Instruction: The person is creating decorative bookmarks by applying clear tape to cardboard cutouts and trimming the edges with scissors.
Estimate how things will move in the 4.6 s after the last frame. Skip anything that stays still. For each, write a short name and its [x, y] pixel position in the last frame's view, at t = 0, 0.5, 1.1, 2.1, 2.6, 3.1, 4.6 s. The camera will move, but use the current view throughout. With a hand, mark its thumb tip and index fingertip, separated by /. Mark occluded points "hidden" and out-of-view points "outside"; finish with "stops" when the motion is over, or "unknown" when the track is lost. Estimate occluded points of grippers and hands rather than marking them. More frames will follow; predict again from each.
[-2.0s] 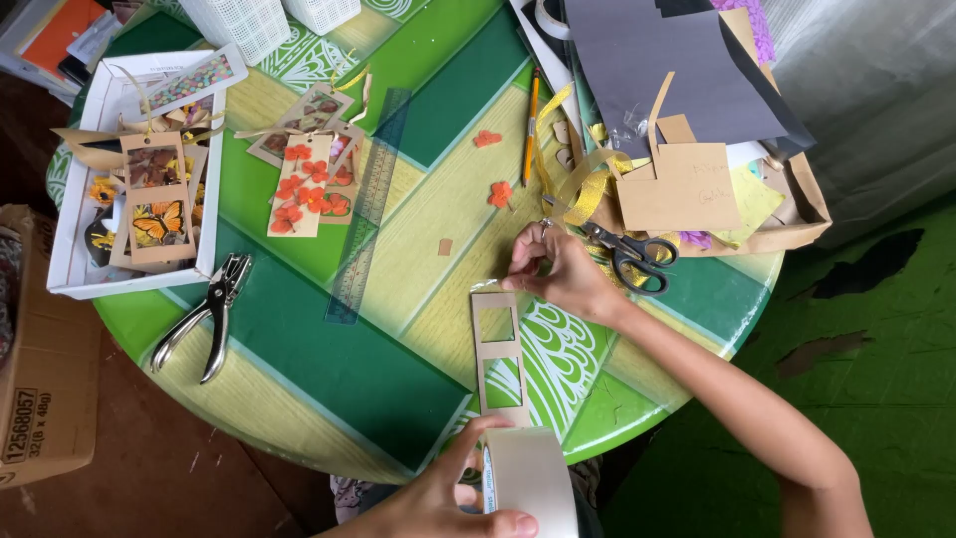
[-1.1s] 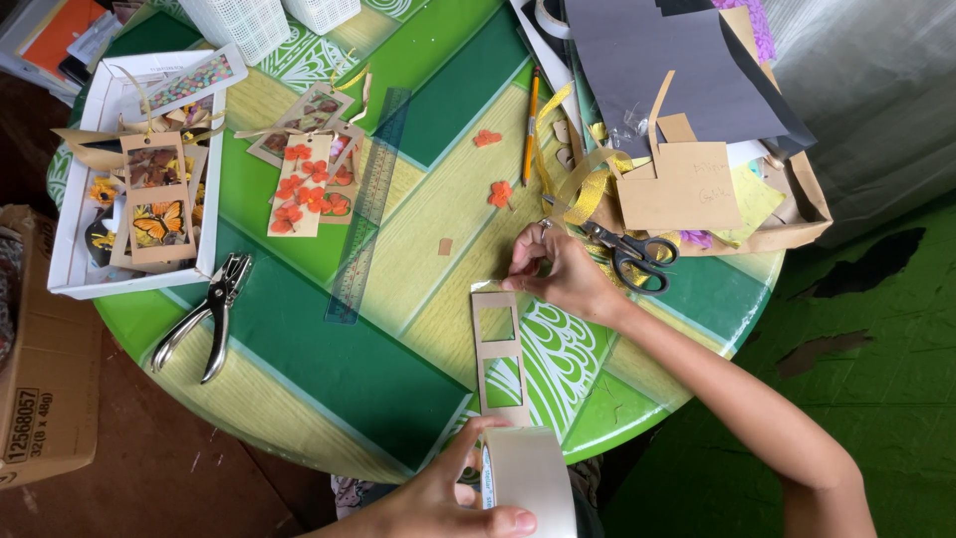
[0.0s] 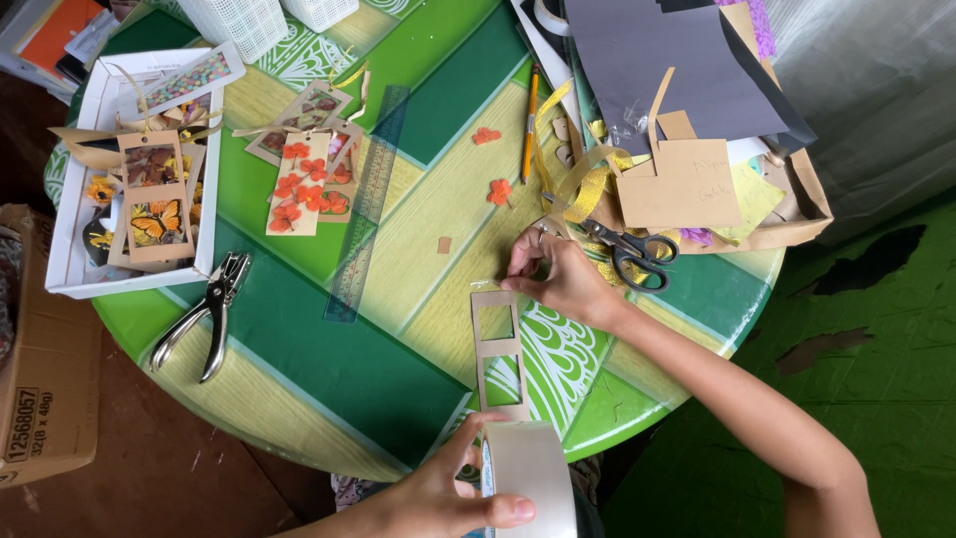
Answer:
left hand: [518, 504]/[517, 419] [518, 501]/[515, 423] [519, 506]/[516, 428] [520, 506]/[520, 431] [520, 504]/[515, 429] [520, 502]/[518, 420] [517, 466]/[512, 430]
right hand: [502, 287]/[513, 275] [505, 290]/[508, 290] [521, 306]/[498, 304] [495, 287]/[501, 309] [499, 293]/[487, 285] [519, 355]/[474, 323] [547, 435]/[488, 400]

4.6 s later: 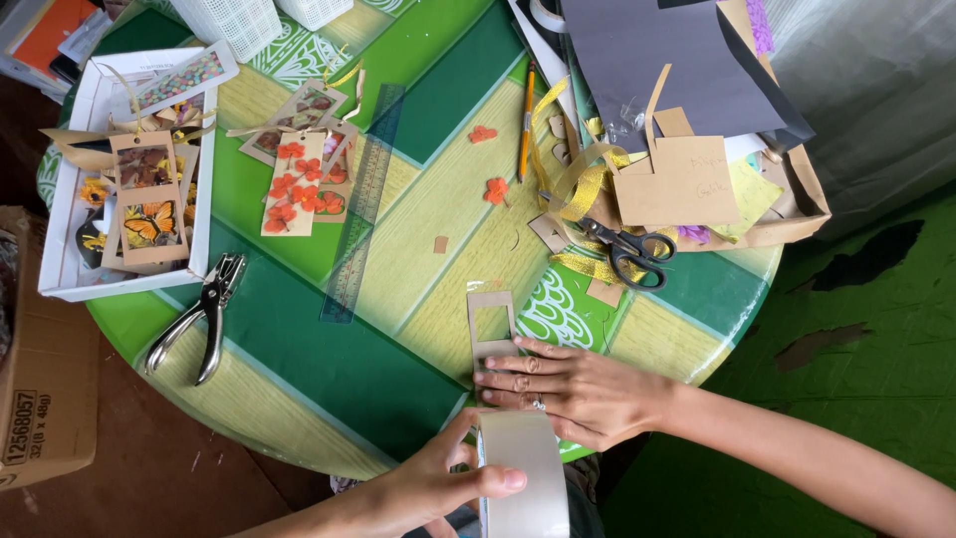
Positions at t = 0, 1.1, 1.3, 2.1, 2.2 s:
roll of clear tape: [521, 472] [487, 470] [493, 470] [521, 473] [519, 472]
left hand: [513, 462]/[510, 426] [474, 457]/[449, 408] [481, 462]/[498, 414] [513, 474]/[494, 426] [509, 464]/[490, 431]
right hand: [544, 431]/[485, 397] [643, 273]/[642, 253] [653, 275]/[648, 261] [520, 337]/[505, 328] [577, 399]/[569, 410]

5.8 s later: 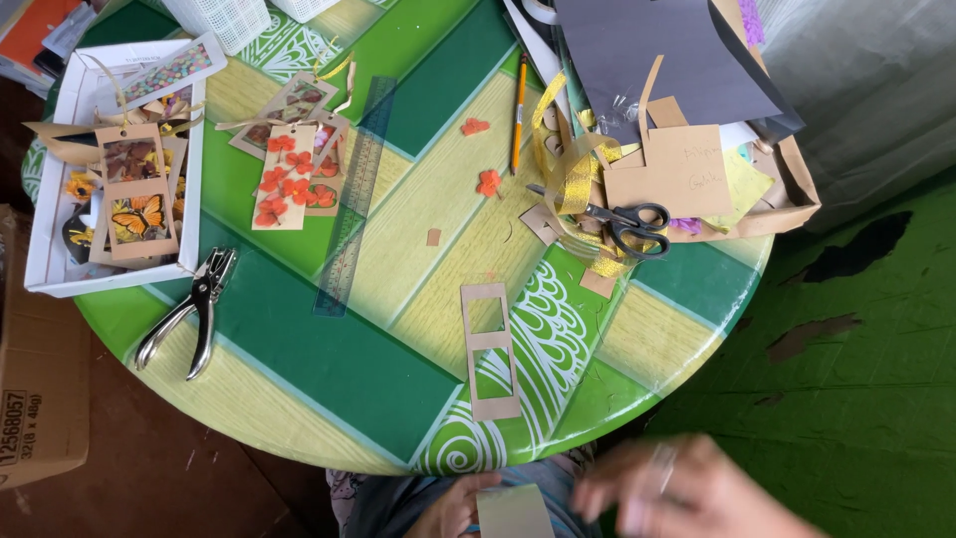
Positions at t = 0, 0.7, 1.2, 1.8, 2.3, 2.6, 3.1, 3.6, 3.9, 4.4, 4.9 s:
black-handled scissors: [609, 218] [661, 169] [738, 240] [658, 430] [643, 427] [631, 424] [608, 428] [608, 433] [611, 436] [605, 433] [595, 435]
left hand: [478, 497]/[495, 476] [475, 521]/[503, 480] [483, 492]/[502, 476] [483, 472]/[511, 483] [492, 493]/[509, 486] [487, 477]/[513, 486] [496, 492]/[512, 485] [493, 494]/[511, 483] [495, 498]/[512, 485] [494, 498]/[512, 483] [496, 490]/[514, 482]
right hand: [623, 521]/[618, 515] [679, 171]/[700, 155] [761, 288]/[719, 267] [678, 448]/[708, 450] [664, 439]/[699, 443] [652, 436]/[690, 442] [621, 444]/[663, 448] [624, 452]/[664, 450] [631, 456]/[671, 454] [622, 457]/[655, 457] [610, 456]/[652, 452]

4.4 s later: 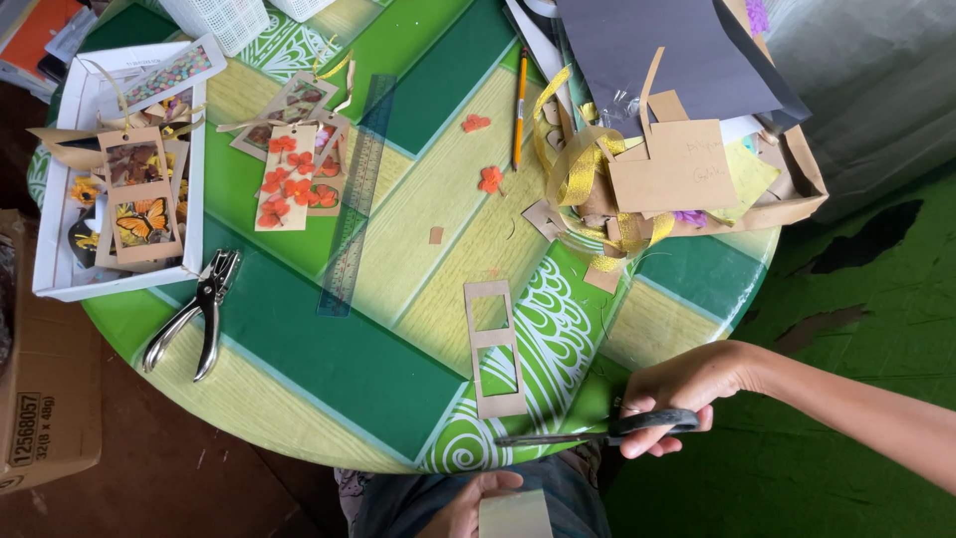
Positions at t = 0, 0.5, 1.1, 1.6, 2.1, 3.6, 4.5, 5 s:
roll of clear tape: [514, 516] [516, 516] [518, 517] [480, 509] [368, 283] [374, 246] stops
black-handled scissors: [606, 433] [597, 435] [592, 443] [619, 518] [613, 274] [584, 268] stops
left hand: [498, 496]/[515, 481] [500, 488]/[518, 480] [503, 490]/[520, 488] [459, 518]/[471, 478] [385, 367]/[403, 194] [479, 427]/[492, 396] [481, 446]/[504, 399] [499, 431]/[508, 388]
right hand: [624, 456]/[659, 455] [613, 455]/[655, 450] [610, 464]/[652, 459] outside/[673, 489] [643, 298]/[642, 290] [517, 454]/[519, 440] [512, 450]/[514, 439] [511, 447]/[510, 428]

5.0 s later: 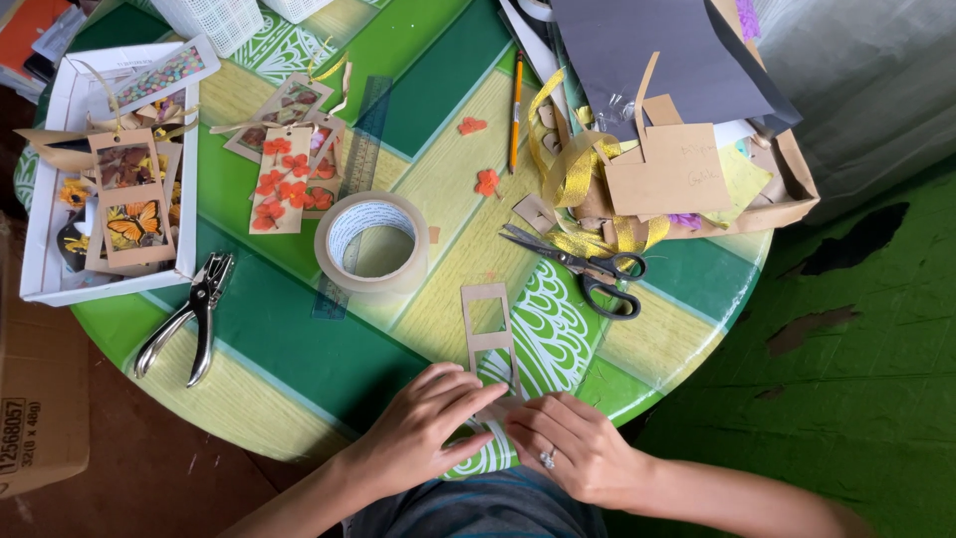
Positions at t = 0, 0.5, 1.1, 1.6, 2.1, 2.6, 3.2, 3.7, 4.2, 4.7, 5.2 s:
cardboard bookmark frame with two windows: [490, 344] [490, 344] [490, 343] [489, 343] [488, 343] [488, 344] [488, 343] [489, 343] [494, 331] [495, 329] [533, 351]
left hand: [496, 430]/[505, 386] [489, 423]/[507, 391] [479, 451]/[477, 422] [480, 458]/[476, 425] [482, 444]/[481, 417] [479, 426]/[471, 414] [475, 431]/[447, 402] [475, 432]/[447, 401] [477, 431]/[442, 407] [476, 432]/[442, 408] [451, 391]/[444, 391]
right hand: [507, 445]/[507, 426] [507, 451]/[511, 439] [509, 448]/[514, 440] [510, 453]/[517, 441] [533, 436]/[537, 397] [519, 401]/[517, 392] [519, 404]/[517, 391] [522, 394]/[518, 389] [539, 390]/[531, 383] [545, 382]/[533, 372] [591, 428]/[593, 436]

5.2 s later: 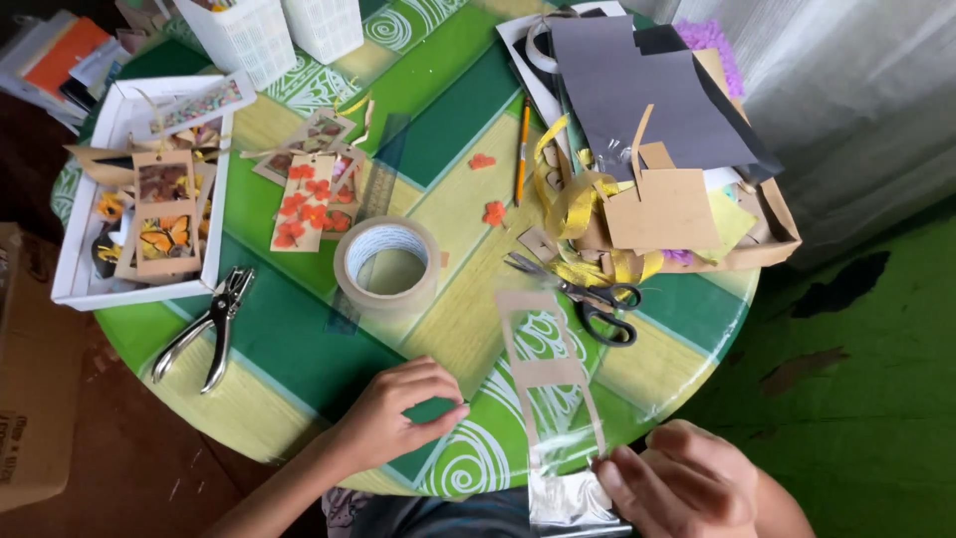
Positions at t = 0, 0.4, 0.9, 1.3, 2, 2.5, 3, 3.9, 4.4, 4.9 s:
cardboard bookmark frame with two windows: [548, 374] [559, 380] [558, 384] [542, 370] [567, 320] [591, 315] [599, 319] [557, 385] [551, 379] [527, 329]
left hand: [467, 410]/[459, 410] [498, 421]/[519, 437] [529, 409]/[522, 427] [510, 392]/[501, 416] [532, 401]/[519, 358] [517, 389]/[514, 416] [523, 394]/[521, 425] [518, 333]/[561, 330] [503, 317]/[532, 341] [447, 298]/[477, 302]
right hand: [603, 450]/[606, 457] [589, 463]/[598, 461] [586, 453]/[600, 464] [663, 429]/[662, 392] [637, 279]/[632, 283] [671, 254]/[662, 263] [669, 258]/[672, 261] [560, 451]/[575, 453] [555, 441]/[606, 447] [677, 358]/[635, 294]

